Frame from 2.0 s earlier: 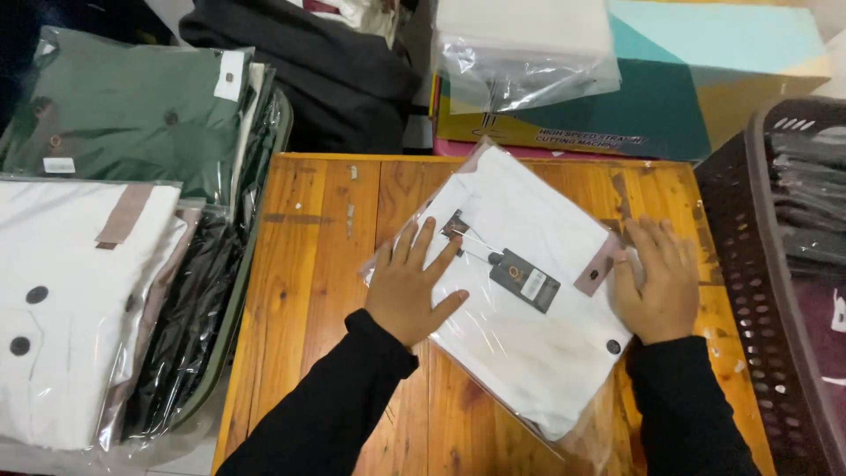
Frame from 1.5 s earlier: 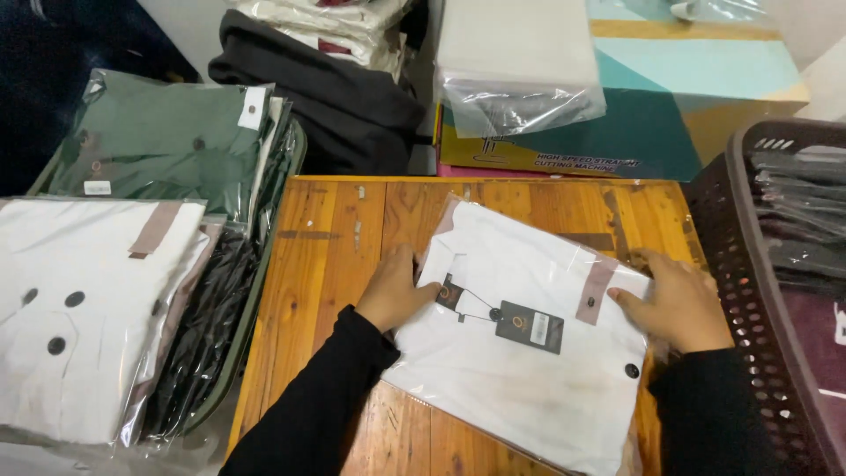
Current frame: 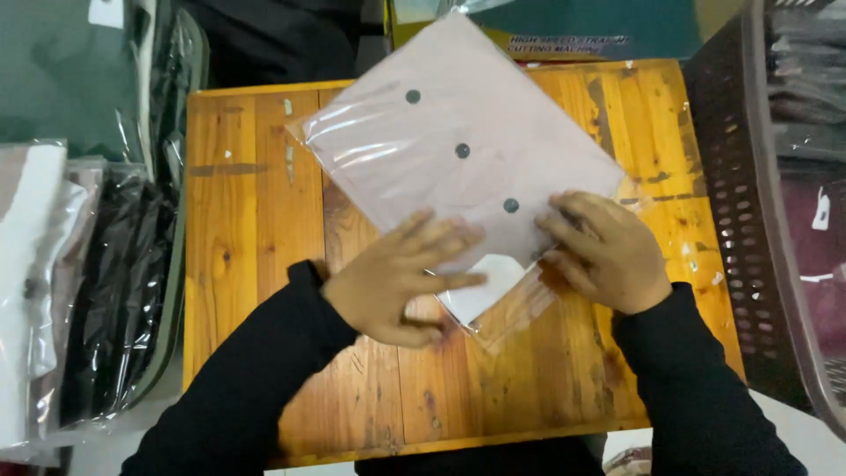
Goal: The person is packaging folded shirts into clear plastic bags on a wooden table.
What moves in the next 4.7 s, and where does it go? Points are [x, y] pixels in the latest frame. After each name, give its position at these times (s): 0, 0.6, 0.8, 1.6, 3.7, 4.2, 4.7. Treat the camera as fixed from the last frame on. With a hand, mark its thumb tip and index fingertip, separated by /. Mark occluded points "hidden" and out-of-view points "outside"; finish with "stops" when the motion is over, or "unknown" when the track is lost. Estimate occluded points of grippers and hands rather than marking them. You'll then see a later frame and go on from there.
white and mauve shirt in clear plastic bag: [460, 172] [460, 185] [466, 189] [467, 190] [449, 176] [439, 200] [443, 204]
thin clear adhesive backing strip: hidden [558, 265] [551, 267] [538, 274] [777, 308] [704, 279] [704, 279]
left hand: [443, 333]/[484, 276] [438, 377]/[442, 336] [436, 357]/[426, 346] [444, 370]/[430, 351] [436, 400]/[460, 370] [357, 375]/[367, 348] [368, 366]/[372, 358]
right hand: [545, 258]/[538, 222] [489, 373]/[477, 338] [496, 371]/[484, 350] [487, 370]/[476, 354] [783, 379]/[794, 343] [610, 293]/[602, 281] [594, 299]/[591, 300]

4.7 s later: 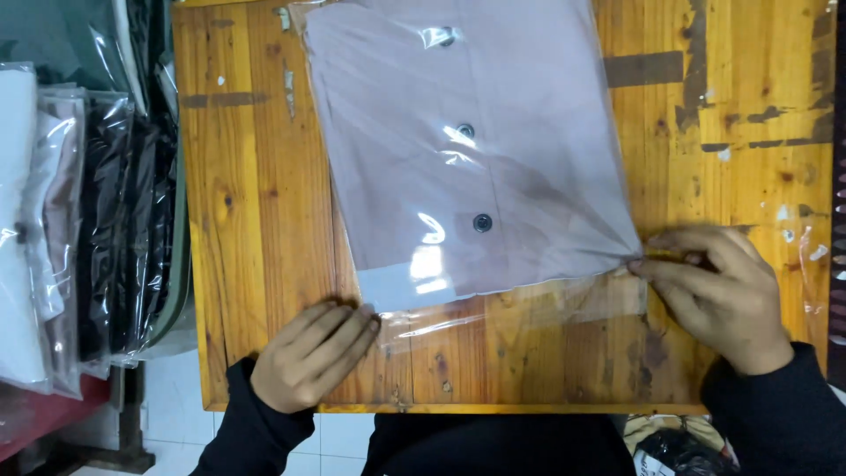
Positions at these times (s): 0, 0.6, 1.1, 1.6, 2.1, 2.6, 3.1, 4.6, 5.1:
white and mauve shirt in clear plastic bag: [465, 145] [468, 150] [477, 145] [476, 147] [472, 148] [472, 146] [482, 136] [551, 211] [503, 230]
left hand: [372, 327]/[375, 321] [394, 355]/[377, 310] [382, 340]/[374, 321] [377, 317]/[369, 317] [373, 314]/[373, 317] [367, 304]/[363, 314] [472, 347]/[457, 279] [409, 268]/[354, 169] [362, 180]/[290, 182]
right hand: [643, 269]/[639, 269] [644, 275]/[645, 261] [663, 254]/[651, 250] [649, 258]/[647, 250] [652, 250]/[651, 252] [638, 242]/[667, 248] [628, 254]/[654, 178] unknown

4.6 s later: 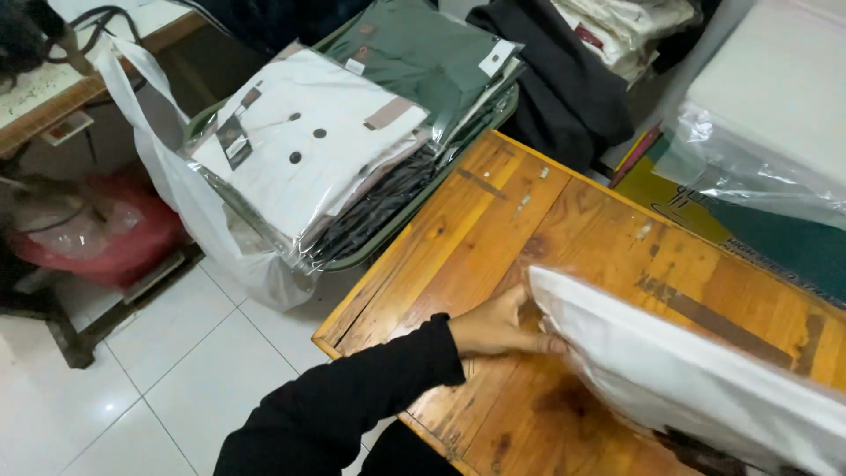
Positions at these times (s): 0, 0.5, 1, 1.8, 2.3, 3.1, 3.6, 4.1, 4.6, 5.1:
white and mauve shirt in clear plastic bag: [694, 383] [623, 383] [632, 333] [593, 322] [386, 187] [308, 130] [319, 135] [322, 142] stops
left hand: [562, 355]/[560, 276] [556, 286]/[515, 256] [566, 423]/[523, 382] [486, 254]/[494, 225] [252, 121]/[246, 72] [251, 65]/[235, 58] [300, 83]/[301, 53] [302, 89]/[303, 64] [304, 92]/[307, 69] [304, 94]/[307, 72]

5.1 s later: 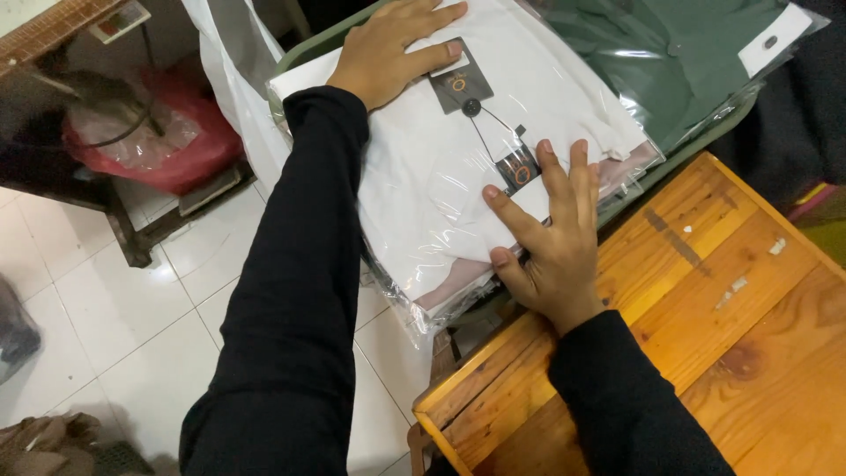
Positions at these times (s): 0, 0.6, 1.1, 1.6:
left hand: [455, 47]/[461, 5] outside outside outside
right hand: [491, 248]/[489, 189] [508, 266]/[559, 163] [501, 260]/[535, 165] [503, 262]/[545, 169]

